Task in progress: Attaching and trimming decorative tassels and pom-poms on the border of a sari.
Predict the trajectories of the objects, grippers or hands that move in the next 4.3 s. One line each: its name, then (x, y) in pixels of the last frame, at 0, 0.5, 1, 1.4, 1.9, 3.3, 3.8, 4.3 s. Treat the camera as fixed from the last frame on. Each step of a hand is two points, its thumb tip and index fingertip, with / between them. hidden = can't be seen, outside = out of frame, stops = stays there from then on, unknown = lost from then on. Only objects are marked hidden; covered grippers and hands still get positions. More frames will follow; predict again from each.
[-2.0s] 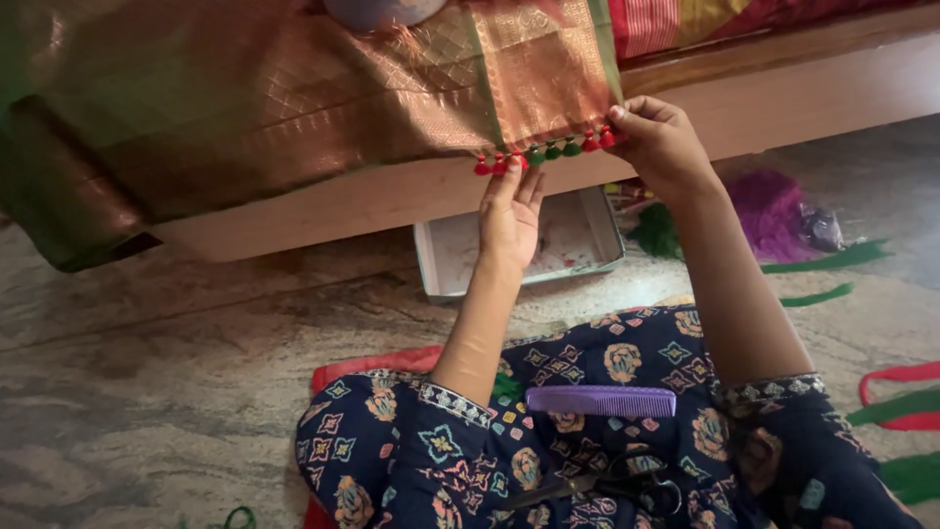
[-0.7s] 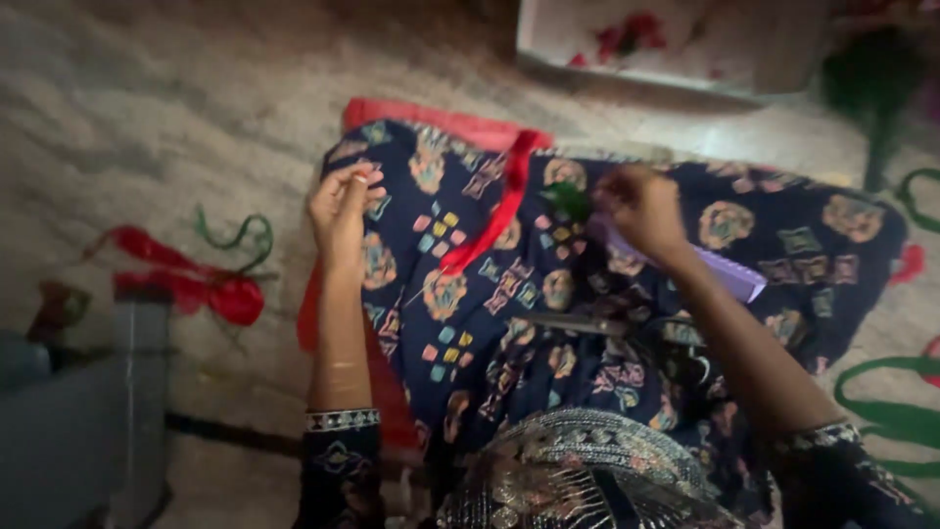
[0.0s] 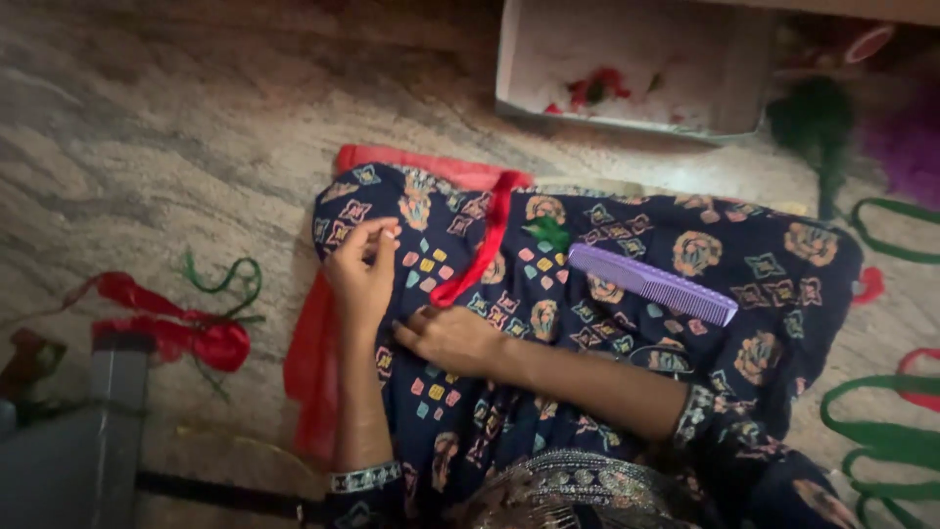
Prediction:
purple comb: (652, 284) (652, 284) (652, 284) (695, 294) outside (914, 355) outside outside
red silk thread strand: (489, 247) (544, 183) (595, 186) (841, 152) (881, 263) (815, 278) (807, 267) (818, 278)
left hand: (387, 231)/(391, 220) (509, 222)/(526, 197) (612, 163)/(626, 155) outside (836, 274)/(843, 279) (719, 277)/(727, 276) (710, 262)/(717, 249) (704, 274)/(711, 260)
right hand: (426, 349)/(396, 324) (541, 218)/(538, 213) (639, 232)/(655, 196) (671, 328)/(678, 264) outside (880, 329)/(886, 322) (926, 323)/(936, 313) outside

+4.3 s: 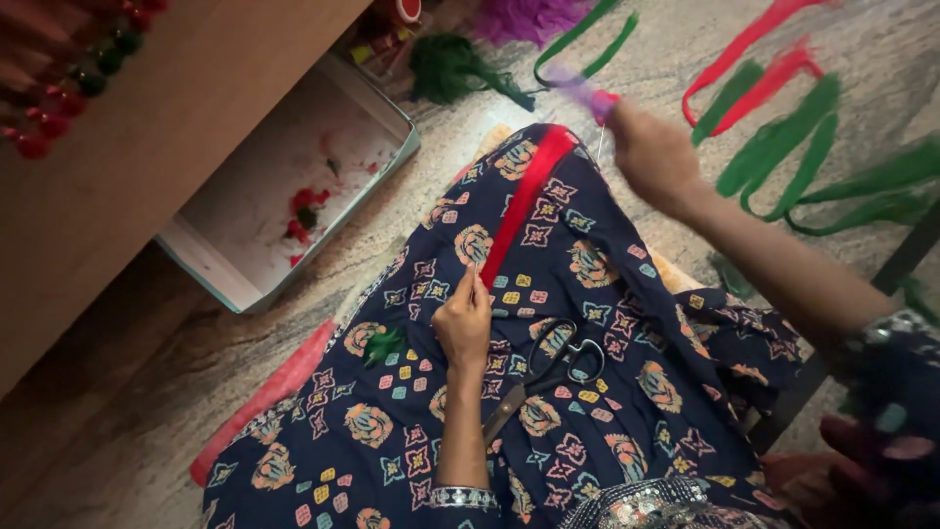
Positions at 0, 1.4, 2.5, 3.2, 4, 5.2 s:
purple comb: (614, 112) (609, 155) (453, 374) stops
red silk thread strand: (524, 203) (500, 244) (222, 519) stops
green thread tassel on a needle: (383, 345) (383, 345) hidden (346, 339) (329, 317) (312, 317)
left hand: (475, 276)/(470, 263) (434, 295)/(436, 288) outside (286, 405)/(279, 397) (344, 350)/(333, 340) (322, 320)/(316, 313)
right hand: (611, 120)/(615, 119) (605, 146)/(608, 150) (385, 369)/(384, 364) (363, 340)/(363, 341) (350, 313)/(352, 318) (316, 311)/(314, 303)

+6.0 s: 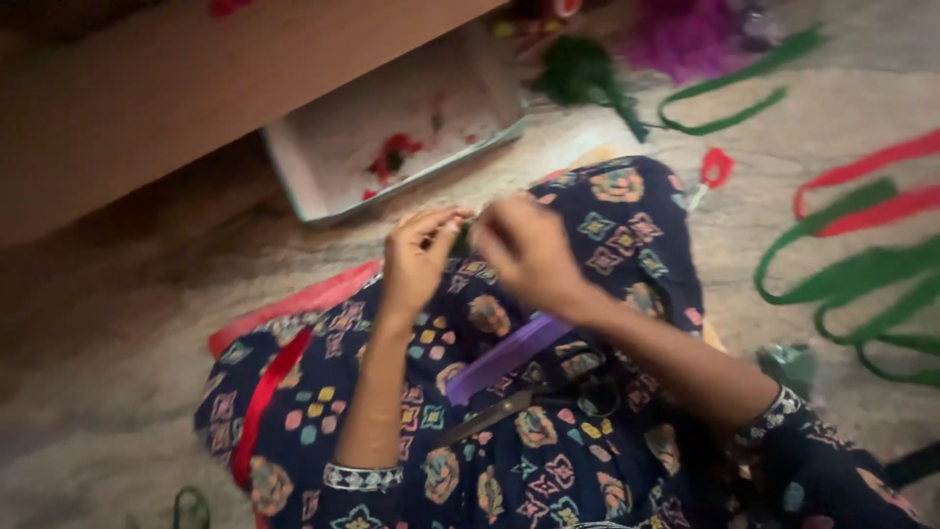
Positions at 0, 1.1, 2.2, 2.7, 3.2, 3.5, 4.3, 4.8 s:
purple comb: (514, 353) (708, 212) (742, 203) (772, 223) (679, 235) (680, 236) (676, 253) (685, 226)
green thread tassel on a needle: (463, 238) (659, 226) (658, 223) (738, 152) (649, 192) (649, 200) (558, 191) (483, 177)
left hand: (459, 224)/(468, 212) (625, 247)/(641, 239) (626, 245)/(637, 235) (710, 162)/(721, 146) (616, 226)/(625, 214) (613, 227)/(625, 214) (548, 179)/(560, 166) (472, 157)/(464, 123)
right hand: (473, 237)/(485, 232) (706, 259)/(712, 264) (730, 245)/(729, 255) (764, 251)/(758, 259) (697, 268)/(707, 266) (702, 263)/(714, 264) (670, 223)/(678, 217) (483, 133)/(476, 126)

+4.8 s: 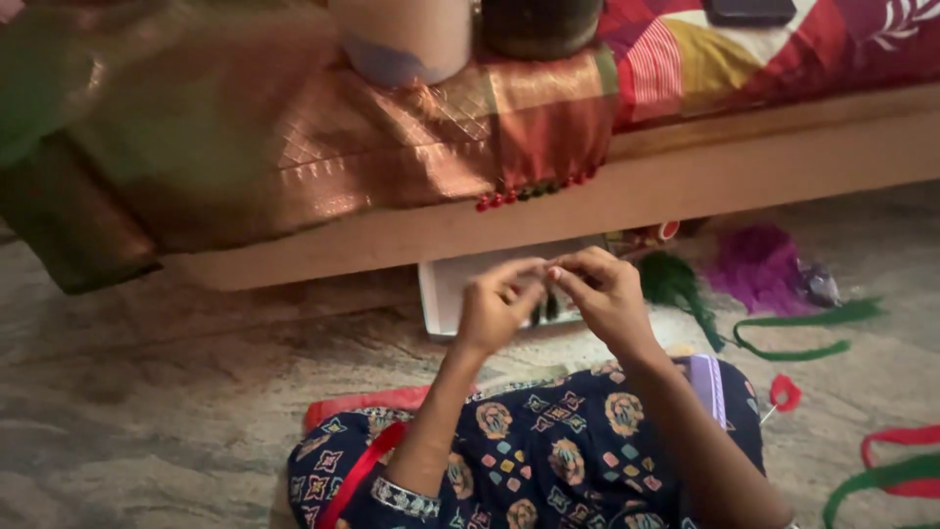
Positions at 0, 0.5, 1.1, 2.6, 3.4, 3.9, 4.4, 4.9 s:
green thread tassel on a needle: (545, 303) (509, 278) (527, 295) (486, 284) (484, 243) (484, 240) (485, 239) (478, 245)
green and copper silk sari: (316, 140) (314, 131) (302, 123) (313, 117) (313, 125) stops
left hand: (540, 286)/(540, 263) (485, 204)/(484, 214) (481, 206)/(472, 203) (460, 196)/(461, 207) (455, 197)/(462, 204) stops
right hand: (554, 272)/(550, 267) (516, 240)/(508, 229) (531, 260)/(525, 252) (486, 248)/(483, 242) (481, 217)/(479, 215) stops

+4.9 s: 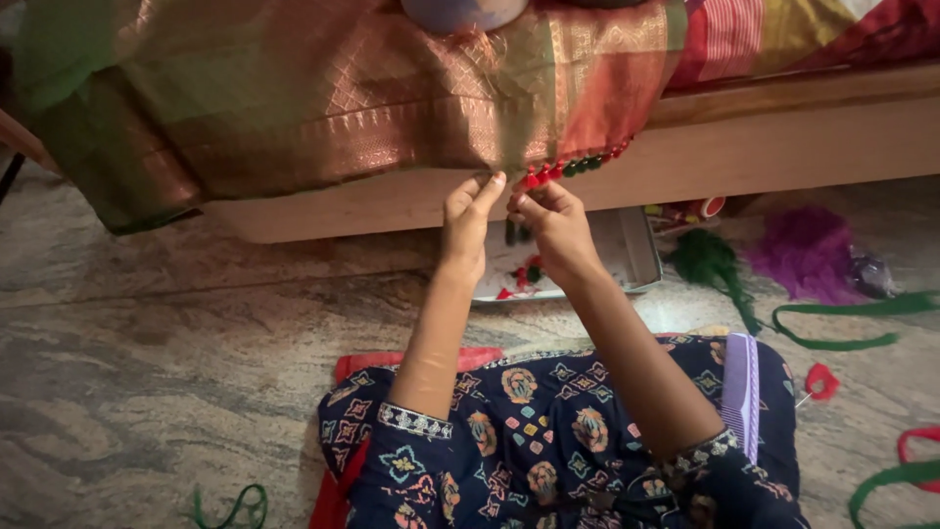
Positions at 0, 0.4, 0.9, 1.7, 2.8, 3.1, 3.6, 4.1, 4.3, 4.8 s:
green and copper silk sari: (352, 96) (355, 111) (355, 122) stops

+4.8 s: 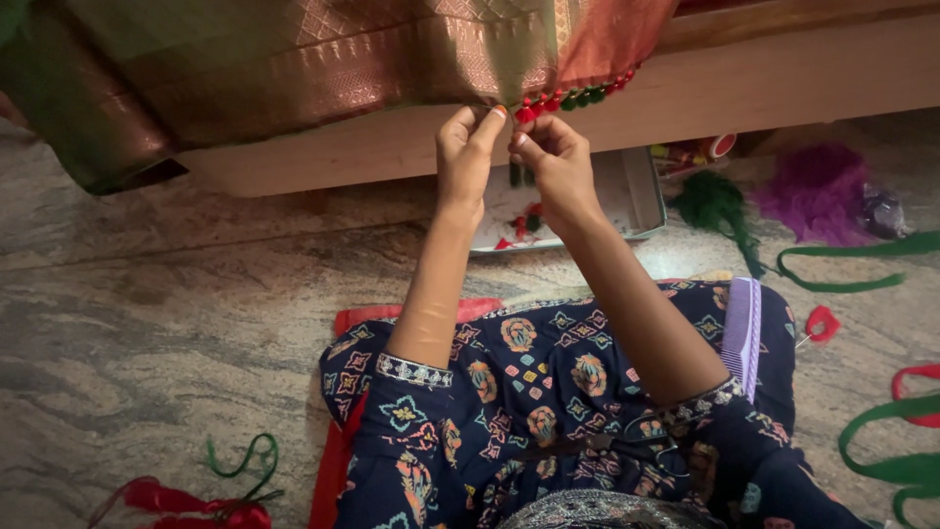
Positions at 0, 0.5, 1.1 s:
green thread tassel on a needle: (519, 172) (521, 165) (516, 144)
right hand: (516, 136)/(519, 131) (515, 133)/(519, 132) (549, 128)/(554, 117)

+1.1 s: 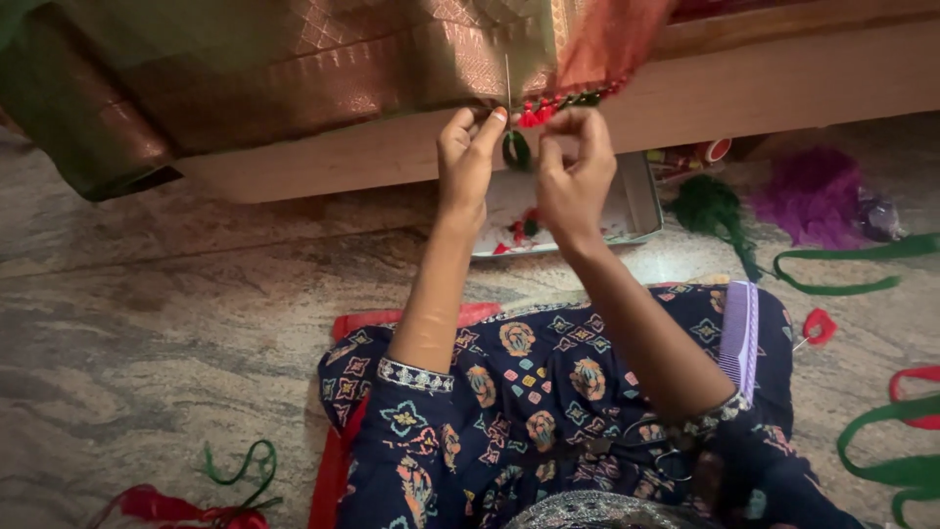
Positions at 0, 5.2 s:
green and copper silk sari: (338, 63) (322, 49)

